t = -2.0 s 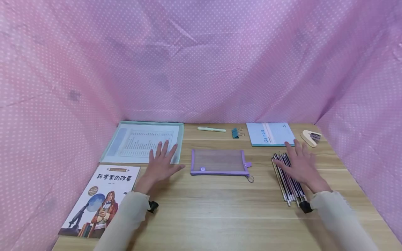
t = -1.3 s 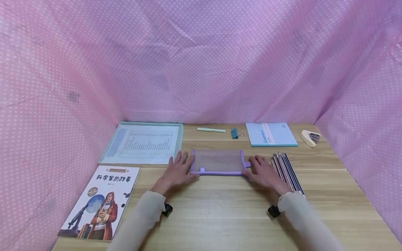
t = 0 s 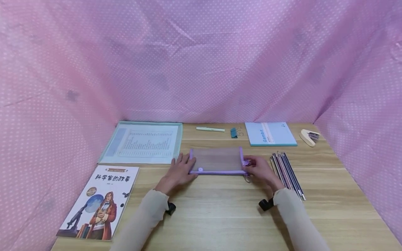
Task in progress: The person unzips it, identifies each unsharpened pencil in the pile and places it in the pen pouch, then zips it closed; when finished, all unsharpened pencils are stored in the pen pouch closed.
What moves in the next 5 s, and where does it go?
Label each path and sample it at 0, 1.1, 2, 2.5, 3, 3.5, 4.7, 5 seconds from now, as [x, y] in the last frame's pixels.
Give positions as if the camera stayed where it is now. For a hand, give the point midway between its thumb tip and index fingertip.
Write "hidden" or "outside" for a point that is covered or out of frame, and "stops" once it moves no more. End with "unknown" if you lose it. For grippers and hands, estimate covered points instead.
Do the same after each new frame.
left hand: [194, 167] [249, 186] [213, 178] [179, 179] [178, 177] [199, 174] [212, 176] [211, 174]
right hand: [243, 164] [243, 164] [244, 164] [244, 164] [243, 164] [243, 164] [241, 162] [251, 158]

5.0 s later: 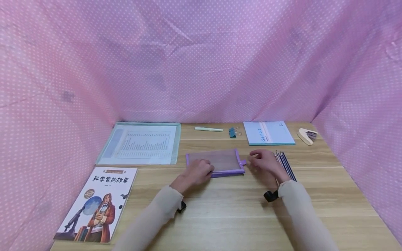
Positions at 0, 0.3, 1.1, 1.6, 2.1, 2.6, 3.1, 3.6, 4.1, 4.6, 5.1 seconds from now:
purple mesh zipper pen pouch: [214, 162] [212, 162] [207, 162] [205, 161] stops
dark unsharpened pencil: hidden hidden [292, 175] [301, 174] [311, 174] [305, 173] [245, 182] [221, 178] [216, 176] [194, 160] [193, 160]
right hand: [250, 158] [275, 155] [293, 168] [302, 165] [308, 170] [302, 168] [241, 176] [222, 167] [218, 166] [220, 166] [277, 159]

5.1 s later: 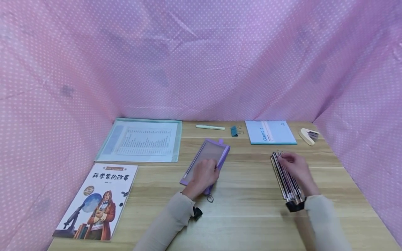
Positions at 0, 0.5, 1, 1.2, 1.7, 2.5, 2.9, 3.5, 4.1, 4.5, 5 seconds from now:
black sharpened pencil: hidden [295, 171] [306, 171] [308, 172] [314, 171] [306, 167] stops
dark unsharpened pencil: hidden hidden hidden hidden hidden [292, 178] [300, 178] [304, 178] [270, 175] [234, 176] [215, 180]
right hand: [279, 159] [298, 168] [310, 168] [309, 170] [316, 170] [293, 172] [298, 170] [302, 176] [269, 171] [232, 172] [218, 163]

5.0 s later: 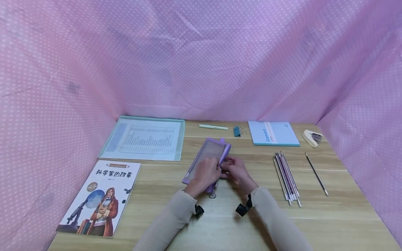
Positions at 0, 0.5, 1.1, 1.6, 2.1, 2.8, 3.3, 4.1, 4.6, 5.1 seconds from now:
dark unsharpened pencil: [217, 180] [198, 159] [198, 159] [198, 158] [199, 158] hidden hidden hidden hidden hidden
purple sharpened pencil: hidden hidden [293, 172] [300, 174] [301, 172] [303, 164] stops
cream unsharpened pencil: hidden hidden hidden hidden hidden [291, 181] [293, 181] [301, 180] [300, 176] [250, 177]
right hand: [221, 163] [235, 163] [297, 169] [301, 172] [301, 169] [296, 170] [295, 171] [299, 176] [299, 172] [246, 172]

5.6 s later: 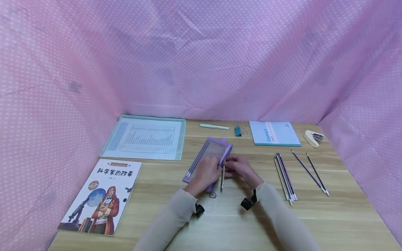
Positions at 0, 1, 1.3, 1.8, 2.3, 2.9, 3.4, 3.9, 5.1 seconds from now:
cream unsharpened pencil: [223, 176] [200, 159] hidden hidden hidden hidden hidden hidden hidden
pink striped sharpened pencil: hidden hidden hidden [297, 174] [309, 176] [308, 159] [305, 162] stops
dark purple unsharpened pencil: hidden hidden hidden [286, 177] [294, 177] [300, 176] [296, 176] [294, 175] [225, 176]
right hand: [223, 163] [244, 157] [284, 158] [291, 174] [301, 173] [299, 172] [295, 174] [293, 171] [225, 164]

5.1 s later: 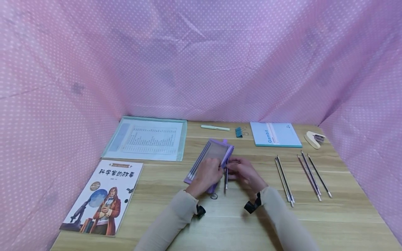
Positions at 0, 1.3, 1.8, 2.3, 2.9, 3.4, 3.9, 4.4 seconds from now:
dark purple unsharpened pencil: [226, 176] [203, 159] hidden hidden hidden hidden hidden hidden
cream sharpened pencil: hidden [286, 178] [290, 178] [306, 168] stops
black unsharpened pencil: [285, 181] [285, 181] [285, 181] [291, 182] [293, 181] [290, 179] [267, 177] [243, 178]
right hand: [226, 165] [290, 167] [293, 175] [291, 176] [291, 178] [289, 176] [266, 173] [241, 174]

